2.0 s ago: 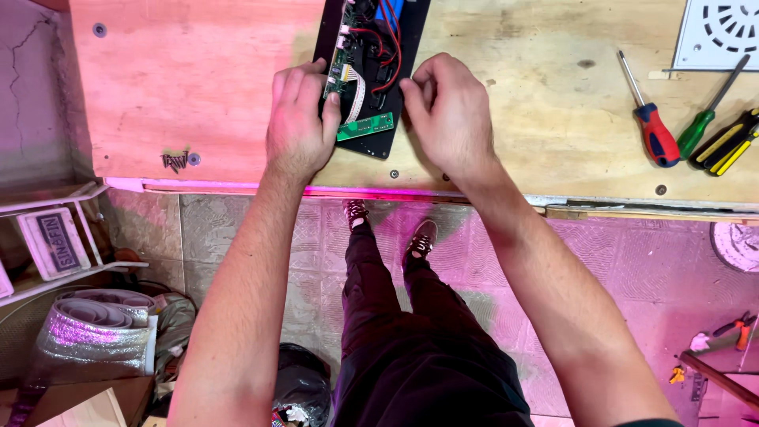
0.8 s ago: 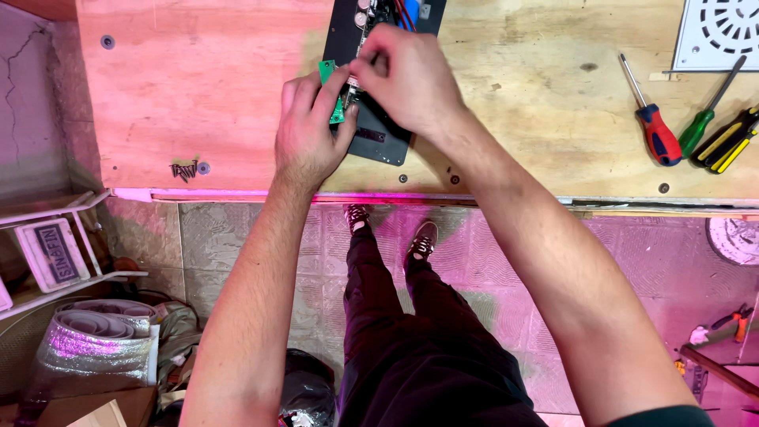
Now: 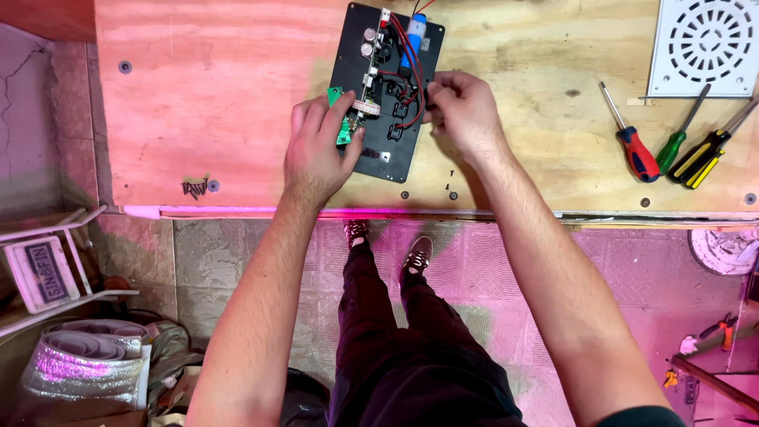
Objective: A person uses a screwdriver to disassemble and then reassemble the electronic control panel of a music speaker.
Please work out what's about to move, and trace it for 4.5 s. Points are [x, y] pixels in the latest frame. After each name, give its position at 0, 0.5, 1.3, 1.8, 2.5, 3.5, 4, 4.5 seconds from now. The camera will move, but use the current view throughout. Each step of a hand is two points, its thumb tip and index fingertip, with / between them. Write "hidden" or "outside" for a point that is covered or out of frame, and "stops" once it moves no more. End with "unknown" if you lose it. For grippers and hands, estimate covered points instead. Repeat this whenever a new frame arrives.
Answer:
black speaker control panel: [384, 93] [399, 117] [399, 90] [382, 104] [421, 111] [465, 123] [458, 126] [435, 117]
small green display circuit board: [339, 115] [338, 129] hidden hidden hidden [412, 175] [385, 147] [374, 161]
left hand: [358, 130]/[351, 95] [359, 140]/[348, 97] [380, 146]/[386, 74] [344, 106]/[367, 88] [349, 71]/[387, 91] [400, 191]/[411, 134] [373, 128]/[410, 131] [404, 127]/[411, 126]
right hand: [432, 86]/[425, 81] [429, 106]/[429, 114] [439, 129]/[438, 119] [438, 129]/[452, 107] [474, 121]/[474, 112] [479, 134]/[467, 123] [466, 144]/[451, 130] [442, 134]/[434, 121]

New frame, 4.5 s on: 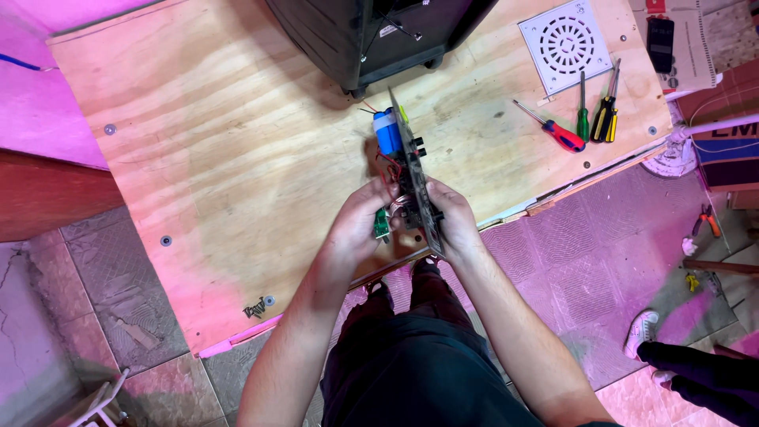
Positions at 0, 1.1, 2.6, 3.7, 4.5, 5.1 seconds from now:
black speaker control panel: [412, 172] [418, 185] [372, 191] stops
small green display circuit board: [382, 223] [395, 221] [370, 232] [389, 221] stops
thin dark plastic strip: hidden [372, 231] [334, 233] [330, 228] [381, 217] [387, 216]
left hand: [395, 190]/[398, 187] [364, 220]/[363, 211] [327, 248]/[323, 239] [318, 241]/[320, 235] [377, 225]/[379, 219] [387, 225]/[385, 219]
right hand: [425, 184]/[413, 176] [446, 175]/[442, 164] [383, 225]/[382, 215] [398, 223]/[394, 217] stops

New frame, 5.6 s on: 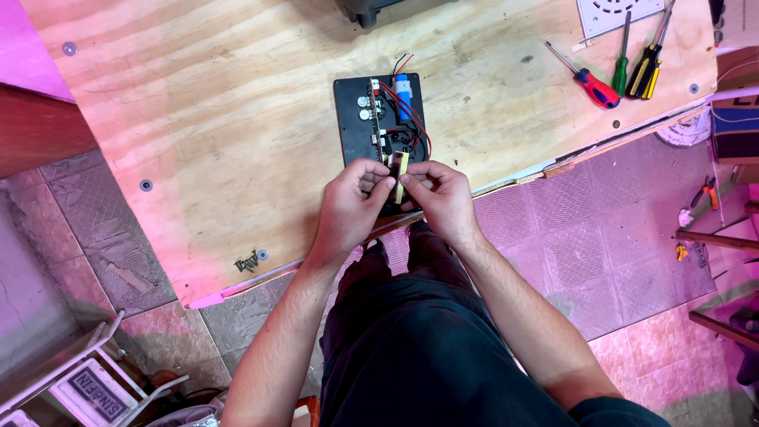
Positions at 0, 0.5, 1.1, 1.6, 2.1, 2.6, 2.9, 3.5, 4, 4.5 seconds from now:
thin dark plastic strip: [394, 171] [395, 173] [387, 171] [386, 170] [388, 171] [395, 168] [396, 167] [378, 169] [368, 162] [377, 178]
left hand: [392, 181]/[390, 174] [392, 184]/[394, 172] [388, 182]/[386, 169] [389, 185]/[385, 169] [394, 186]/[384, 169] [399, 182]/[391, 170] [402, 182]/[395, 168] [376, 178]/[376, 163] [363, 170]/[370, 186] [383, 183]/[384, 172]
right hand: [405, 178]/[403, 174] [402, 177]/[407, 168] [406, 181]/[405, 168] [400, 180]/[402, 165] [399, 181]/[400, 166] [404, 176]/[401, 164] [405, 176]/[402, 163] [406, 175]/[409, 165] [410, 175]/[409, 167] [413, 175]/[413, 162]

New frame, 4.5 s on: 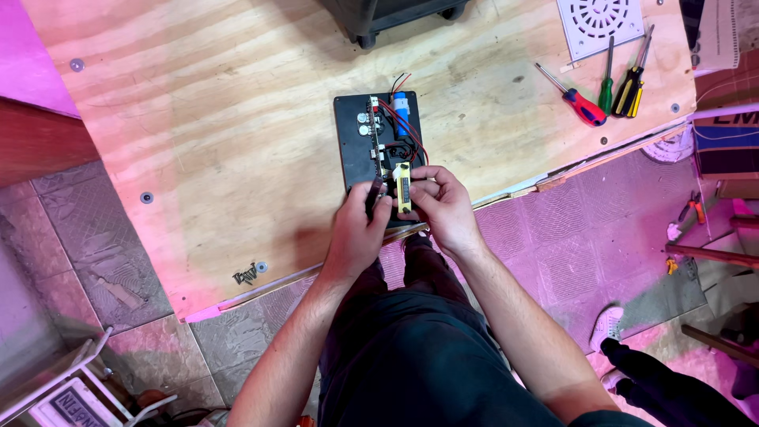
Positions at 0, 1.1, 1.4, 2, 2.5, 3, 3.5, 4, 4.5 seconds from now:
small green display circuit board: [403, 187] [399, 186] [401, 186] [405, 184] [423, 164] [425, 166] [424, 161] [419, 154] [422, 154]
thin dark plastic strip: [375, 192] [379, 197] [379, 197] [384, 196] hidden hidden hidden [401, 158] hidden
left hand: [380, 197]/[381, 186] [394, 197]/[390, 202] [393, 196]/[390, 201] [399, 194]/[398, 197] [414, 175]/[416, 147] [417, 177]/[413, 154] [416, 172]/[409, 154] [413, 164]/[406, 158] [415, 161]/[420, 147]
right hand: [410, 189]/[409, 176] [403, 194]/[403, 185] [402, 205]/[404, 186] [409, 198]/[408, 179] [435, 163]/[425, 147] [435, 167]/[432, 160] [438, 171]/[436, 157] [438, 152]/[437, 139] [436, 163]/[437, 149]

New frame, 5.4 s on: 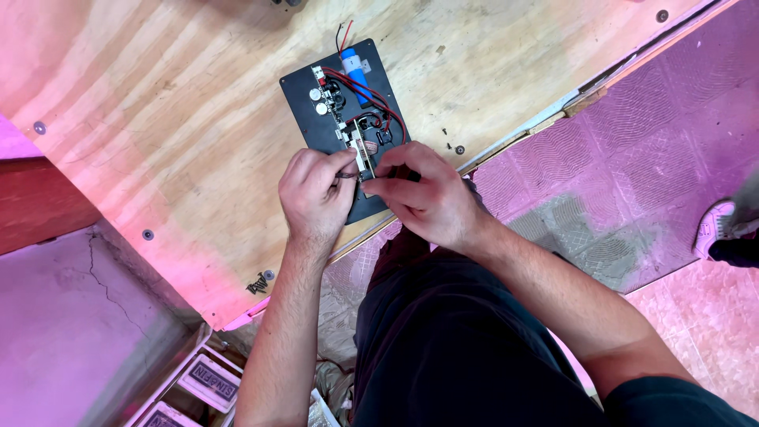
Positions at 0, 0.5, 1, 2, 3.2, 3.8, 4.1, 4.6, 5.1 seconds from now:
black speaker control panel: [350, 130] [350, 130] [350, 130] [350, 130] [378, 137] [389, 129] [370, 115] [338, 103] [352, 136]
small green display circuit board: [363, 158] [386, 142] [387, 132] [375, 166] [330, 155] [340, 148] [317, 151] hidden hidden
thin dark plastic strip: hidden [299, 172] [272, 189] [295, 178] stops
left hand: [344, 156]/[356, 157] [297, 182]/[300, 164] [268, 192]/[265, 192] [369, 170]/[346, 162] [406, 164]/[290, 118] [410, 148]/[311, 101] [417, 167]/[358, 123] [338, 151]/[296, 132] [320, 161]/[304, 148]
right hand: [376, 184]/[365, 193] [407, 166]/[407, 154] [410, 155]/[409, 143] [401, 197]/[396, 189] [396, 126]/[387, 119] [404, 137]/[405, 118] [382, 135]/[390, 115] [416, 126]/[412, 120] [414, 132]/[407, 121]

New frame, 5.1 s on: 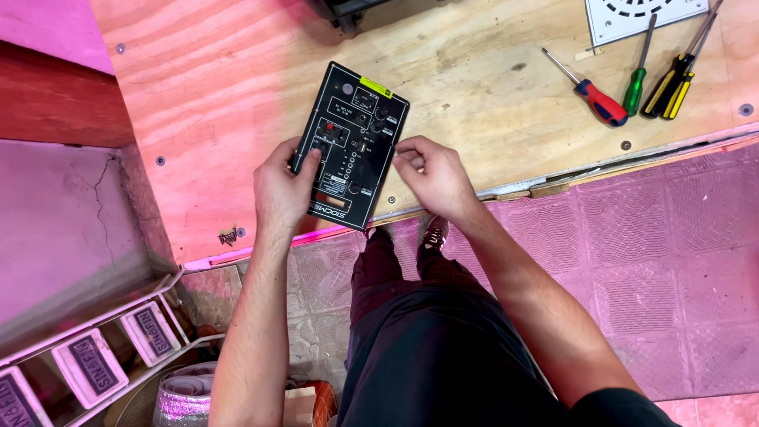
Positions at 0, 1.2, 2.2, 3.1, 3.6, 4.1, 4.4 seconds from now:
black speaker control panel: [350, 146] [363, 144] stops
red and blue screwdriver: [587, 90] [475, 133] [414, 157] [406, 155] [404, 154] [411, 151] [401, 156]
left hand: [316, 154]/[308, 140] [346, 166]/[321, 149] [349, 165]/[328, 148] stops
right hand: [400, 161]/[398, 151] [476, 142]/[479, 120] [416, 163]/[409, 153] [414, 173]/[398, 159] [420, 168]/[408, 152] [411, 147]/[409, 154] [405, 166]/[398, 153]

